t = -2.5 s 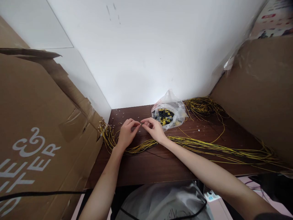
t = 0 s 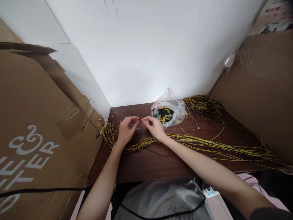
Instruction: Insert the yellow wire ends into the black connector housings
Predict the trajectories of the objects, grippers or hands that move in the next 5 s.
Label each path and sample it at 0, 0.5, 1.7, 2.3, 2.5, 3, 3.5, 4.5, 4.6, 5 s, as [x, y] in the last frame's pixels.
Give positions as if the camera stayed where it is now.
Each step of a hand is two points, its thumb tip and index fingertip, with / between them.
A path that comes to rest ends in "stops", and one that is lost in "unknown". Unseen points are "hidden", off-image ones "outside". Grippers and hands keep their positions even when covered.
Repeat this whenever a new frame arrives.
single yellow wire: [140, 122] [140, 123] [140, 123] [138, 125] [136, 125] [139, 122] [142, 114] [131, 130] [131, 129] [125, 131]
left hand: [138, 123]/[139, 119] [139, 123]/[139, 116] [139, 123]/[139, 115] [137, 122]/[137, 116] [133, 120]/[134, 116] [137, 124]/[140, 124] [136, 125]/[138, 128] [123, 118]/[123, 117] [120, 114]/[120, 113] [130, 113]/[133, 113]
right hand: [143, 122]/[141, 121] [141, 125]/[140, 126] [141, 124]/[141, 125] [140, 127]/[140, 127] [140, 127]/[140, 127] [145, 116]/[146, 117] [160, 94]/[161, 96] [142, 142]/[140, 144] [142, 143]/[140, 144] [143, 140]/[141, 142]

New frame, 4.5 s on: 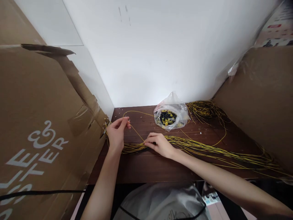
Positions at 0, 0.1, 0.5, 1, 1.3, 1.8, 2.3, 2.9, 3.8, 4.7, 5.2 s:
single yellow wire: [135, 131] [135, 130] [130, 131] [148, 136] [140, 124] [128, 122] [140, 123] [165, 125] [170, 113] [187, 113] [168, 121]
left hand: [129, 118]/[128, 118] [126, 114]/[126, 114] [136, 114]/[139, 115] [148, 138]/[149, 141] [135, 115]/[135, 116] [86, 95]/[84, 107] [130, 96]/[126, 96] [166, 124]/[167, 127] [143, 117]/[142, 126] [159, 109]/[155, 114] [168, 121]/[166, 125]
right hand: [145, 144]/[143, 145] [146, 144]/[143, 145] [147, 141]/[144, 143] [146, 140]/[145, 143] [147, 138]/[146, 142] [149, 135]/[146, 141] [162, 121]/[154, 129] [160, 124]/[161, 133] [207, 102]/[208, 100] [201, 108]/[195, 106] [168, 126]/[170, 131]

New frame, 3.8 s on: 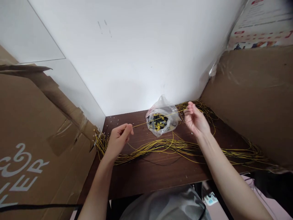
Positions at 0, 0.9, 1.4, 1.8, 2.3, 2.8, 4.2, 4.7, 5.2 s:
single yellow wire: [158, 119] [174, 117] [158, 126] [172, 114] [178, 124] [159, 126] [181, 135] [177, 134] [177, 133]
black connector housing: hidden hidden hidden hidden hidden hidden [156, 122] [151, 127] [147, 126]
left hand: [132, 126]/[132, 135] [147, 116]/[144, 121] [158, 126]/[157, 130] [144, 125]/[146, 125] [139, 128]/[138, 130] [157, 128]/[152, 136] [147, 127]/[148, 127] [151, 129]/[150, 127] [150, 128]/[147, 126]
right hand: [192, 104]/[193, 102] [186, 111]/[181, 109] [158, 132]/[161, 136] [187, 112]/[188, 117] [207, 110]/[211, 106] [159, 128]/[150, 126] [158, 123]/[156, 123] [155, 132]/[153, 129] [160, 132]/[159, 130]

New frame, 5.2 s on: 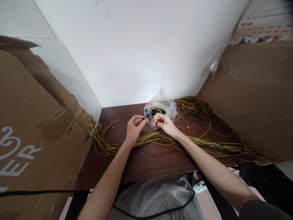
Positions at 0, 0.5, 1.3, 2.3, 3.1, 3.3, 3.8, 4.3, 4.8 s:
single yellow wire: [174, 126] [174, 127] [175, 126] [175, 127] [177, 122] [176, 122] [176, 121] [164, 112] [153, 129]
black connector housing: [145, 119] [146, 120] [148, 122] [148, 124] [148, 121] [148, 122] [150, 123] [146, 118] [146, 120]
left hand: [147, 121]/[144, 118] [147, 121]/[147, 118] [149, 124]/[152, 120] [149, 125]/[151, 122] [150, 123]/[151, 121] [151, 124]/[151, 126] [151, 125]/[152, 126] [147, 121]/[147, 119] [148, 122]/[147, 119]
right hand: [157, 124]/[156, 123] [151, 122]/[150, 122] [153, 122]/[153, 125] [151, 123]/[152, 125] [151, 122]/[151, 121] [151, 122]/[149, 121] [153, 118]/[154, 121] [178, 102]/[178, 105] [152, 123]/[151, 125]

